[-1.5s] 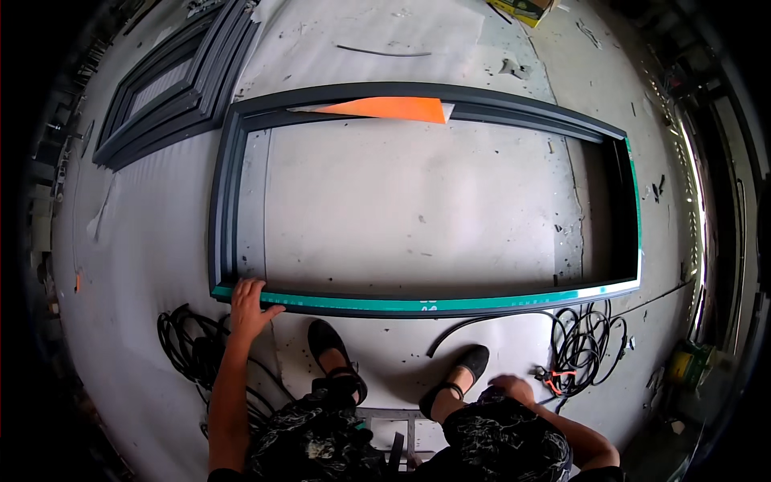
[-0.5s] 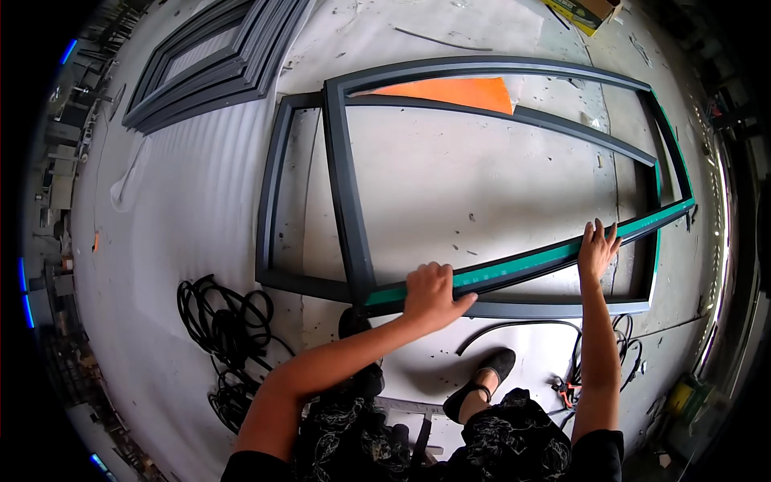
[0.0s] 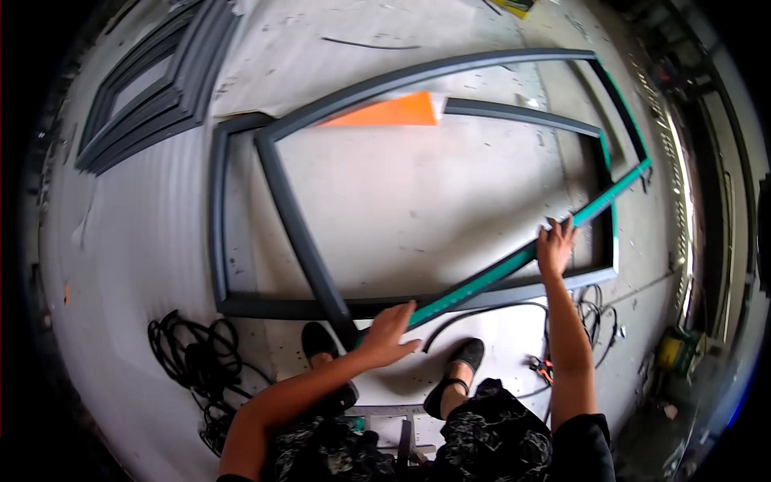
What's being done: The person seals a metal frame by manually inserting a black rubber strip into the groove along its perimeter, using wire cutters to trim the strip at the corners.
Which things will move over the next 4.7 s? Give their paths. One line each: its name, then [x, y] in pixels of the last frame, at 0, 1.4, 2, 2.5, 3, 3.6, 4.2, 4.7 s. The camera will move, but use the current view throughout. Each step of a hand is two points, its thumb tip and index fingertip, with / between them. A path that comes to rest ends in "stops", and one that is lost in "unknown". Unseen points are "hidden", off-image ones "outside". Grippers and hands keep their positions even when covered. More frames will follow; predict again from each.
gray metal frame with green tape: [530, 253] [559, 249] [565, 252] [558, 265] [552, 234] [562, 222] stops
long black rubber strip: [512, 305] [512, 305] [528, 316] [490, 337] [457, 349] [382, 359] [309, 360] [393, 342]
orange-handled wire cutters: [541, 368] [541, 368] [541, 368] [541, 368] [541, 368] [541, 368] [501, 372] [561, 313]
left hand: [418, 342]/[410, 303] [372, 323]/[372, 315] [304, 300]/[306, 300] [325, 310]/[326, 316] [301, 235]/[302, 249] [305, 278]/[324, 285] [249, 283]/[262, 272] [365, 316]/[377, 319]
right hand: [542, 230]/[552, 219] [555, 345]/[556, 339] [514, 329]/[518, 318] [497, 342]/[497, 338] [528, 351]/[508, 359] [401, 365]/[395, 355] [512, 369]/[510, 364] [559, 320]/[559, 317]

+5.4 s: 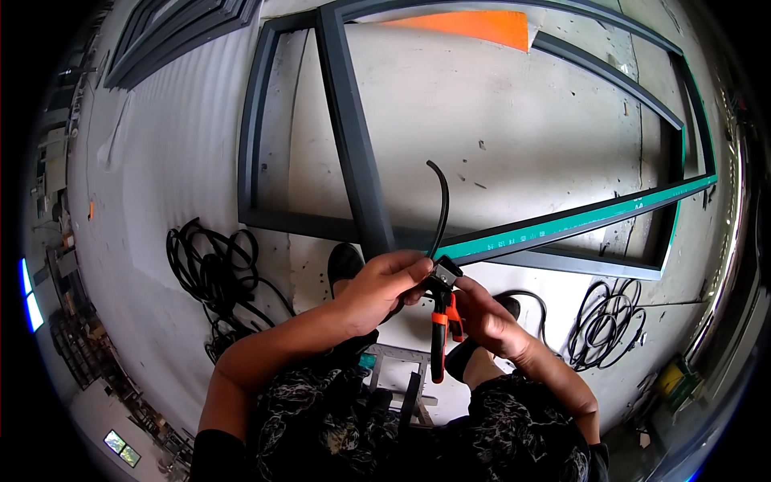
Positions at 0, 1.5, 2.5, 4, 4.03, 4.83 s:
long black rubber strip: [428, 259] [440, 264] [442, 260] [434, 292] [432, 292] [360, 314]
orange-handled wire cutters: [443, 304] [453, 295] [449, 290] [568, 312] [565, 309] [554, 315]
left hand: [429, 260]/[441, 273] [425, 280]/[423, 276] [421, 277]/[421, 266] [410, 270]/[419, 264] [412, 270]/[421, 263] [340, 278]/[348, 272]
right hand: [486, 323]/[447, 277] [443, 314]/[449, 299] [441, 303]/[449, 273] [552, 323]/[566, 317] [543, 322]/[555, 314] [380, 339]/[386, 351]

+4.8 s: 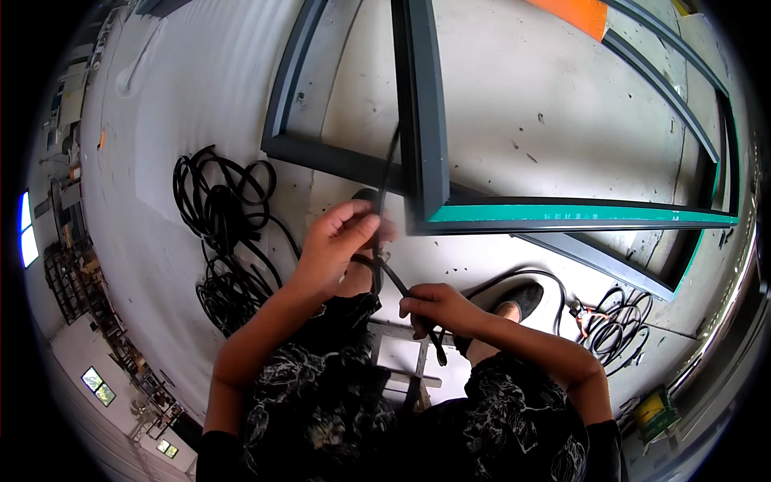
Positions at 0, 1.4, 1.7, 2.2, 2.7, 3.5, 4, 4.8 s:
long black rubber strip: [388, 271] [413, 248] [412, 249] [415, 247] [412, 249] stops
left hand: [377, 224]/[385, 219] [408, 204]/[398, 190] [406, 205]/[401, 198] [409, 197]/[409, 192] [408, 192]/[411, 185] [405, 188]/[405, 191] [407, 201]/[409, 200] [412, 227]/[413, 226]
right hand: [403, 302]/[406, 318] [417, 289]/[416, 286] [416, 290]/[416, 287] [420, 282]/[424, 276] [420, 285]/[422, 279] [418, 286]/[421, 281] [417, 285]/[416, 284] [415, 279]/[415, 287]

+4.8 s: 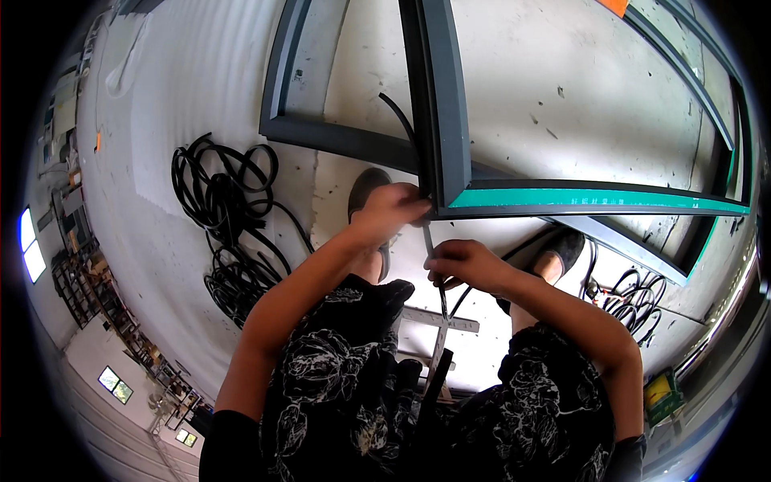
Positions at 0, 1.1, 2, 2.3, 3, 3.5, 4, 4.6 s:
long black rubber strip: [428, 236] [435, 230] [437, 231] [437, 231] [435, 232] [435, 229] [438, 231] [460, 245]
left hand: [425, 207]/[426, 205] [395, 112]/[401, 115] [414, 89]/[415, 95] [414, 102]/[419, 112] [416, 131]/[421, 137] [421, 155]/[420, 158] [412, 124]/[423, 133] [410, 184]/[417, 186]
right hand: [429, 263]/[429, 270] [454, 251]/[455, 251] unknown

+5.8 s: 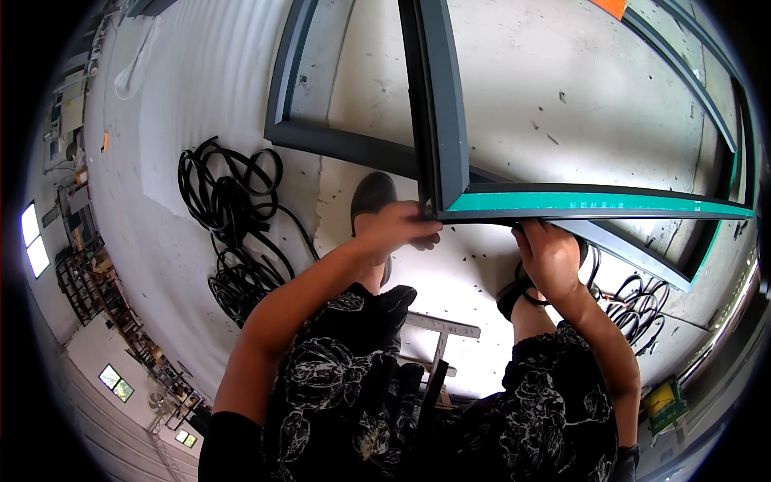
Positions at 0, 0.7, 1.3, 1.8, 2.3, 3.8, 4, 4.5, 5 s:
gray metal frame with green tape: [649, 206] [649, 206] [653, 203] [629, 214] [541, 188] [595, 219] stops
long black rubber strip: [482, 223] [508, 230] [570, 217] [506, 227] [458, 188] [493, 196] [504, 200] [528, 210] [540, 212]
left hand: [438, 226]/[435, 225] [440, 226]/[441, 223] [430, 220]/[436, 223] [349, 205]/[358, 202] [290, 146]/[299, 146] [307, 145]/[319, 148] [321, 148]/[332, 149] [331, 151]/[340, 152] [365, 159]/[370, 159]
right hand: [520, 234]/[525, 226] [544, 248]/[549, 242] [661, 170]/[665, 160] [592, 173]/[604, 197] [514, 167]/[524, 171] [662, 265]/[662, 263] [659, 267]/[660, 263] [653, 270]/[657, 264] [648, 272]/[652, 265]

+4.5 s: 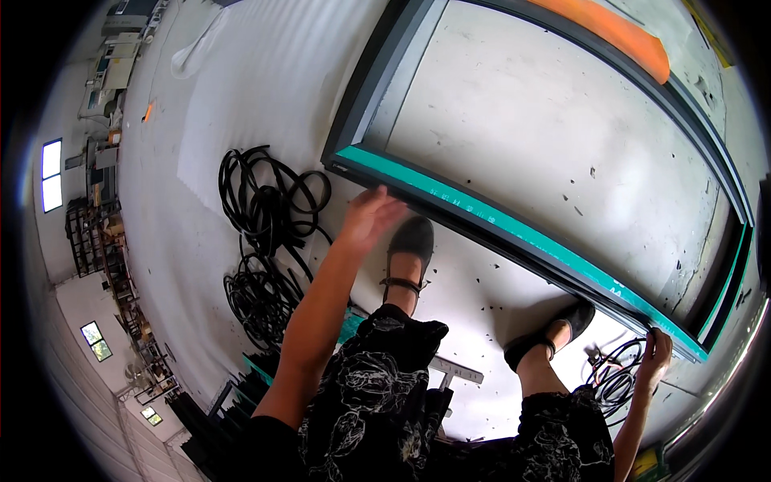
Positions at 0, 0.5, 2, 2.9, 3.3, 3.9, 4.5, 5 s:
gray metal frame with green tape: [602, 282] [602, 282] [602, 282] [579, 259] [584, 256] [549, 252] [531, 253] [522, 233]
long black rubber strip: [548, 271] [559, 274] [563, 281] [545, 263] [555, 258] [534, 259] [520, 258] [508, 233]
left hand: [383, 188]/[390, 191] [412, 203]/[416, 203] [414, 205]/[416, 209] [326, 148]/[333, 151] [325, 138]/[327, 139] [317, 137]/[322, 140] [383, 183]/[395, 192] [402, 155]/[413, 158]
right hand: [652, 335]/[656, 330] [647, 337]/[652, 331] [644, 334]/[649, 331] [647, 284]/[650, 295] [649, 285]/[652, 287] [637, 285]/[641, 300] [602, 283]/[606, 292] [593, 279]/[599, 290]

